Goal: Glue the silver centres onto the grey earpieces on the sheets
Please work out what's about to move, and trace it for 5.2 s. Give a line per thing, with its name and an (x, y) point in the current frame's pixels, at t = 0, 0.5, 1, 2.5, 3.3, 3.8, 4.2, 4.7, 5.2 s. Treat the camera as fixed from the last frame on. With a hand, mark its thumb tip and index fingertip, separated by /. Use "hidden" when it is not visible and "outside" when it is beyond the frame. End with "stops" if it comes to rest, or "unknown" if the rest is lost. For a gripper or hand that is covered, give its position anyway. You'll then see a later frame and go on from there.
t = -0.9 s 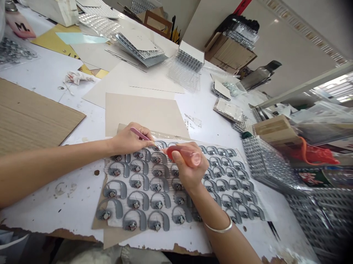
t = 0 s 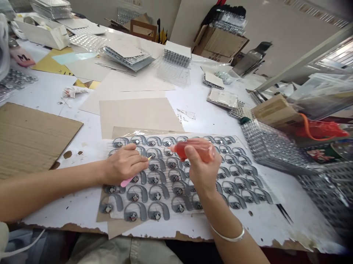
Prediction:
red glue squeeze bottle: (194, 151) (175, 157) (172, 156) (174, 156) (176, 156) (176, 158) (174, 161) stops
pink-handled pick tool: (137, 170) (138, 175) (137, 174) (137, 173) (136, 173) (136, 171) (134, 171) (132, 165) (132, 158)
left hand: (147, 164)/(149, 165) (146, 167)/(146, 169) (146, 166)/(144, 170) (146, 166)/(143, 170) (146, 165)/(143, 170) (145, 164)/(144, 169) (143, 163)/(143, 168) (141, 160)/(143, 164) (142, 157)/(142, 159)
right hand: (187, 144)/(188, 143) (164, 152)/(169, 149) (162, 153)/(167, 149) (164, 152)/(168, 151) (166, 152)/(170, 151) (166, 154)/(171, 152) (164, 158)/(169, 155) stops

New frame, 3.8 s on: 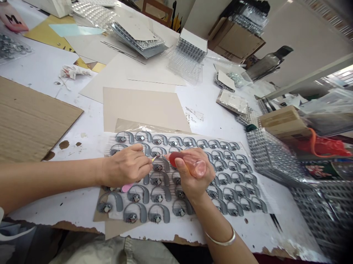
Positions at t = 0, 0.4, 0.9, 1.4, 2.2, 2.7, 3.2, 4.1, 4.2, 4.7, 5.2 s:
red glue squeeze bottle: (187, 164) (186, 167) (185, 168) (185, 169) (182, 167) (181, 168) (183, 169) (186, 172) stops
pink-handled pick tool: (140, 172) (139, 172) (137, 165) (137, 157) (136, 152) (136, 151) (137, 188) stops
left hand: (151, 165)/(149, 171) (150, 164)/(148, 169) (147, 160)/(149, 165) (149, 157)/(148, 160) (149, 155)/(148, 157) (149, 155)/(148, 157) (153, 180)/(153, 184) (150, 185)/(146, 188) stops
right hand: (176, 157)/(182, 156) (173, 161)/(180, 159) (172, 162)/(180, 159) (173, 162)/(179, 159) (171, 162)/(176, 159) (170, 164)/(176, 158) unknown

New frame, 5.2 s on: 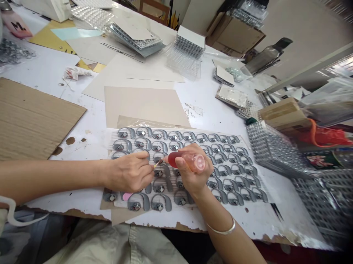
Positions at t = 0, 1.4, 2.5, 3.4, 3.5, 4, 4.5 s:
red glue squeeze bottle: (186, 161) (188, 162) (190, 167) (189, 168) (188, 168) (186, 168) (185, 169)
pink-handled pick tool: (142, 180) (141, 179) (139, 172) (138, 165) (138, 165) (138, 163) (138, 162)
left hand: (152, 175)/(147, 178) (152, 174)/(148, 177) (150, 167)/(150, 171) (150, 165)/(150, 168) stops
right hand: (175, 156)/(177, 158) (178, 156)/(182, 158) (176, 162)/(183, 160) (176, 163)/(181, 161) stops

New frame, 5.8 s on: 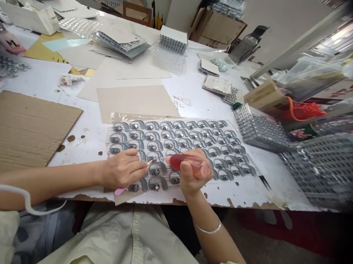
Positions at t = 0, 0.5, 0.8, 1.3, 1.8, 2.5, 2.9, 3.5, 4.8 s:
red glue squeeze bottle: (189, 166) (177, 162) (175, 162) (175, 162) (175, 161) (177, 161) (178, 162) (181, 164) (179, 168)
pink-handled pick tool: (134, 177) (134, 178) (134, 177) (134, 177) (134, 176) (134, 176) (133, 177) (133, 176) (132, 170)
right hand: (180, 160)/(183, 156) (168, 160)/(172, 153) (166, 159)/(170, 154) (166, 159)/(168, 157) (167, 158)/(169, 156) (169, 157)/(171, 155) (170, 157)/(173, 155) (173, 159)/(176, 157) (170, 163)/(175, 159)

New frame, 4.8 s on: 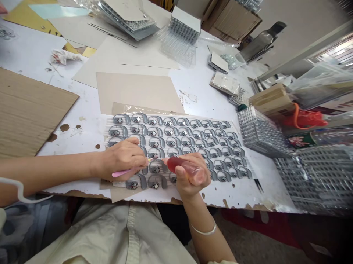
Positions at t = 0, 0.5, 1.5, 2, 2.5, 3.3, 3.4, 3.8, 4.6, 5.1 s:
red glue squeeze bottle: (186, 170) (185, 170) (183, 170) (181, 170) (185, 170) (199, 178) (196, 177) (186, 177) stops
pink-handled pick tool: (133, 169) (132, 161) (132, 154) (132, 151) (132, 152) (135, 190) stops
left hand: (144, 164)/(145, 167) (145, 161)/(145, 164) (146, 157)/(145, 159) (145, 156)/(144, 158) (145, 157)/(144, 158) (149, 187)/(146, 187) (149, 187)/(145, 188) (147, 189)/(139, 188) (147, 187)/(138, 187) (147, 185)/(138, 187)
right hand: (176, 165)/(181, 161) (176, 167)/(181, 163) (174, 166)/(179, 161) (172, 165)/(177, 161) (181, 166)/(181, 162) (198, 178)/(190, 166) (191, 177)/(186, 166) (176, 175)/(178, 168) stops

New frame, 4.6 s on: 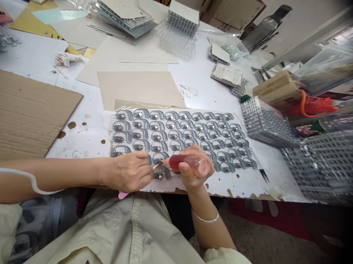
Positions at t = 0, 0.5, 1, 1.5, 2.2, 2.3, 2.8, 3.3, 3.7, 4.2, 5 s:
red glue squeeze bottle: (189, 165) (189, 165) (190, 165) (192, 166) (196, 177) (195, 177) (194, 177) (192, 182) stops
pink-handled pick tool: (139, 180) (139, 180) (140, 178) (140, 179) (139, 179) (139, 179) (139, 179) (139, 179) (139, 177) (138, 174) (138, 173)
left hand: (152, 176)/(143, 178) (152, 175)/(143, 177) (152, 175)/(145, 178) (153, 175)/(147, 178) (153, 176)/(146, 177) (153, 176)/(146, 177) (153, 175)/(147, 177) (153, 174)/(147, 176) (152, 175)/(149, 175) (149, 171)/(149, 173) (149, 170)/(150, 172)
right hand: (179, 162)/(182, 157) (178, 162)/(182, 157) (180, 161)/(183, 158) (180, 160)/(184, 159) (188, 172)/(191, 167) (188, 171)/(190, 167) (186, 171)/(190, 166) (181, 177)/(190, 172) stops

